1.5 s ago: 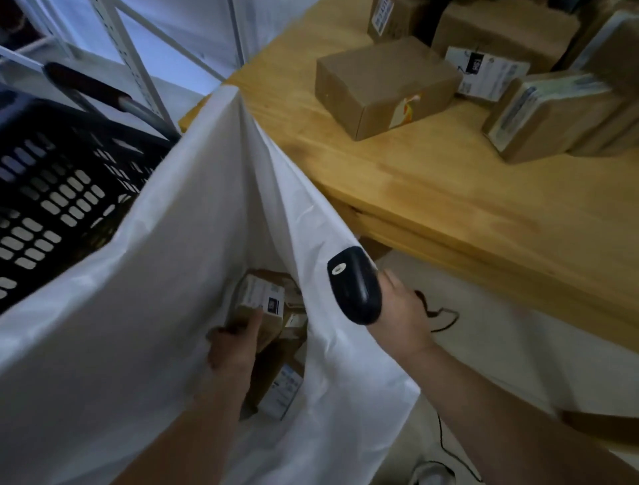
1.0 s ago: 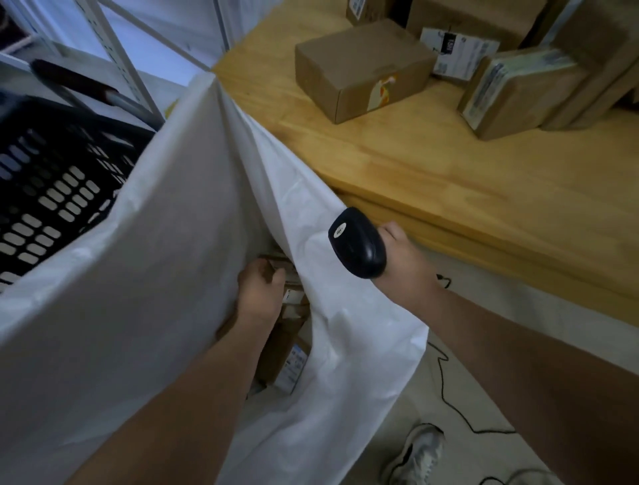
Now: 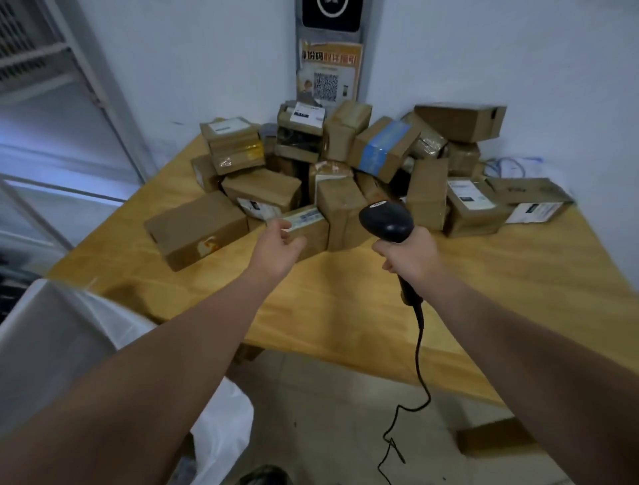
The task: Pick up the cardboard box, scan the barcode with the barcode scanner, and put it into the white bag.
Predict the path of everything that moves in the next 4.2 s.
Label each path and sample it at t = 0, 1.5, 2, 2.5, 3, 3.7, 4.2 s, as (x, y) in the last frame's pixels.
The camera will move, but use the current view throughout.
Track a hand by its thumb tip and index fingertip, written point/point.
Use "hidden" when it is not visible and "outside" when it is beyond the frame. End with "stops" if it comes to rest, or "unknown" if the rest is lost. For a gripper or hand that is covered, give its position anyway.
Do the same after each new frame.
black barcode scanner: (389, 226) (396, 166) (386, 160) (404, 168) (399, 167) (396, 144) (389, 149)
cardboard box with 070 label: (303, 231) (347, 174) (333, 174) (343, 177) (350, 172) (321, 173) (324, 176)
left hand: (303, 231)/(290, 220) (325, 200)/(334, 145) (322, 139)/(314, 157) (333, 131)/(319, 135) (339, 155)/(332, 140) (328, 171)/(295, 147) (330, 172)/(298, 149)
right hand: (378, 248)/(380, 251) (374, 146)/(372, 157) (350, 186)/(369, 157) (389, 141)/(377, 154) (376, 161)/(375, 159) (372, 160)/(376, 167) (372, 155)/(373, 168)

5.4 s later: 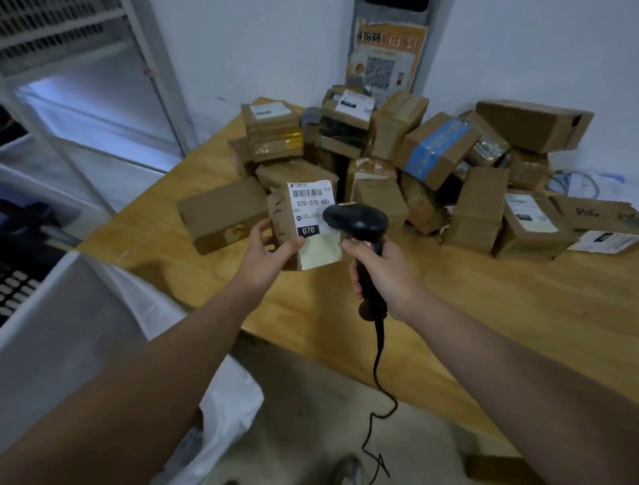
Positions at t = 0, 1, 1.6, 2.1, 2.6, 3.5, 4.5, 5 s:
black barcode scanner: (361, 230) (155, 370) (185, 361) (259, 304) (451, 208) (440, 192) (460, 174) (458, 162)
cardboard box with 070 label: (305, 225) (137, 378) (155, 372) hidden hidden hidden hidden hidden
cardboard box with red-marked scribbled label: (380, 202) (380, 202) (380, 202) (380, 202) (380, 202) (369, 212) (389, 213) (391, 201)
left hand: (300, 236)/(273, 217) (150, 376)/(115, 378) (150, 372)/(133, 368) (195, 322)/(173, 301) (357, 230)/(330, 213) (391, 207)/(359, 178) (378, 189)/(352, 161) (373, 206)/(367, 203)
right hand: (341, 243)/(347, 242) (160, 387)/(171, 384) (182, 376)/(192, 374) (255, 324)/(267, 325) (439, 218)/(444, 225) (428, 205)/(434, 200) (423, 200)/(438, 179) (434, 166)/(440, 163)

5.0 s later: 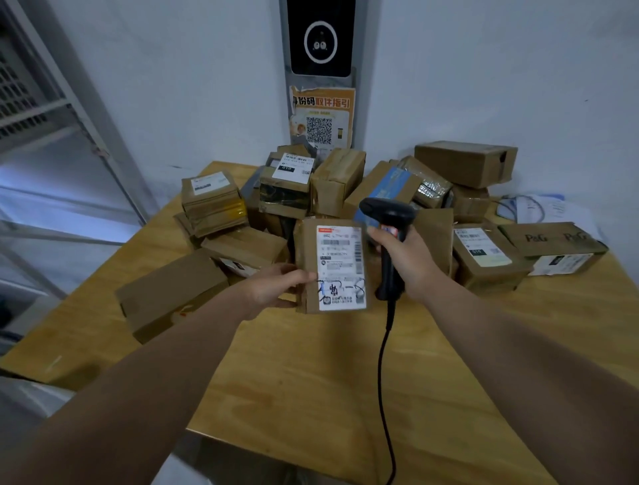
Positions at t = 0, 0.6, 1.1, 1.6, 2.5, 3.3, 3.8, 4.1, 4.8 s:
black barcode scanner: (390, 222) (358, 246) (359, 247) (363, 247) (368, 276) (367, 253) (357, 271) (309, 299) (125, 453)
cardboard box with red-marked scribbled label: (334, 266) (300, 249) (301, 250) (301, 252) (304, 255) (299, 256) (289, 279) (228, 320) outside
left hand: (315, 275)/(312, 270) (299, 261)/(279, 256) (300, 260)/(284, 254) (299, 263)/(281, 258) (301, 266)/(289, 263) (301, 267)/(278, 257) (283, 289)/(272, 284) (206, 336)/(203, 326) outside
right hand: (367, 229)/(374, 224) (346, 256)/(349, 274) (348, 257)/(352, 278) (351, 256)/(355, 279) (356, 289)/(358, 311) (353, 261)/(358, 278) (343, 288)/(344, 295) (287, 330)/(294, 319) outside/(130, 434)

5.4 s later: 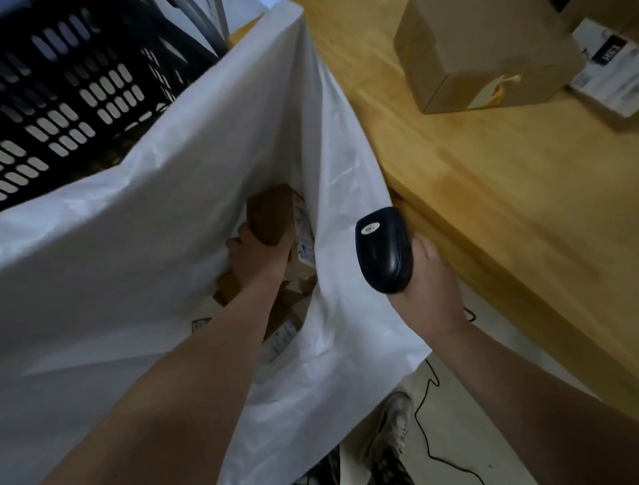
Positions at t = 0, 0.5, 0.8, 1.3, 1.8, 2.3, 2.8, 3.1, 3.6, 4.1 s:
black barcode scanner: (384, 250) (406, 240) (462, 206) outside outside outside outside outside outside outside
cardboard box with red-marked scribbled label: (281, 230) (304, 229) (304, 229) hidden hidden hidden hidden hidden hidden hidden
flat cardboard box with 010 label and orange sticker: (487, 52) (487, 52) (487, 52) (487, 52) (504, 37) (471, 67) outside outside outside outside
left hand: (291, 225)/(246, 226) (292, 246)/(276, 237) (316, 235)/(297, 213) outside/(607, 56) (578, 71)/(549, 16) (526, 93)/(530, 3) outside outside outside outside
right hand: (389, 279)/(395, 250) (414, 277)/(422, 251) (457, 245)/(478, 207) outside outside outside outside outside outside outside

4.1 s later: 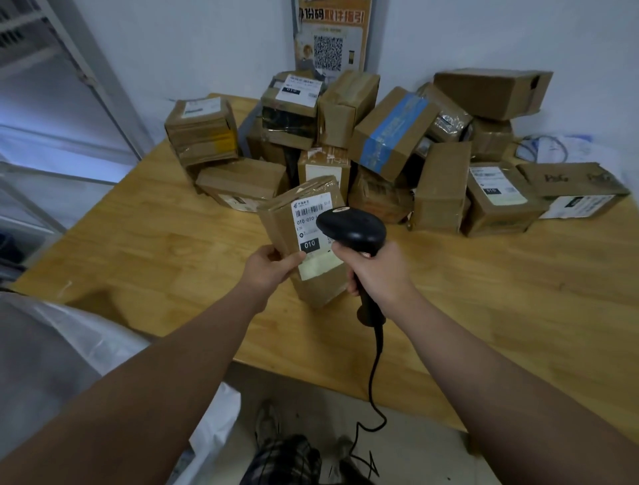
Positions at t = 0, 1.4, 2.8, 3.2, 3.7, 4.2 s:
black barcode scanner: (354, 235) (241, 319) (128, 449) (129, 436) (217, 344) (346, 205)
flat cardboard box with 010 label and orange sticker: (308, 241) (196, 325) outside outside hidden hidden
left hand: (303, 254)/(292, 249) (190, 341)/(187, 334) outside (97, 470)/(91, 452) (145, 357)/(140, 323) (249, 238)/(237, 207)
right hand: (333, 244)/(346, 270) (224, 345)/(235, 362) (121, 469)/(134, 462) (123, 460)/(133, 442) (216, 369)/(221, 377) (330, 226)/(339, 227)

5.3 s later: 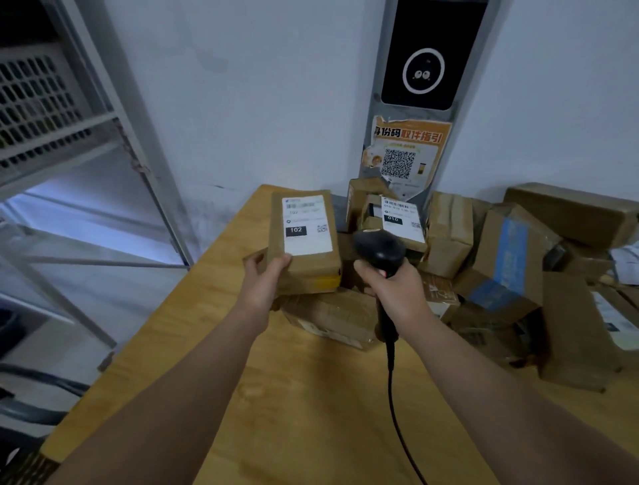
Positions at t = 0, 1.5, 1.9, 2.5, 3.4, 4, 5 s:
black barcode scanner: (379, 254) (598, 428) (596, 423) (585, 466) outside outside outside
cardboard box with yellow tape and 102 label: (305, 241) (458, 370) (458, 370) (454, 409) outside outside hidden
left hand: (287, 252)/(268, 251) (458, 403)/(414, 366) (459, 402)/(412, 364) (457, 453)/(407, 410) outside outside outside
right hand: (353, 265)/(366, 256) (572, 442)/(579, 471) (568, 436)/(576, 463) outside outside outside outside

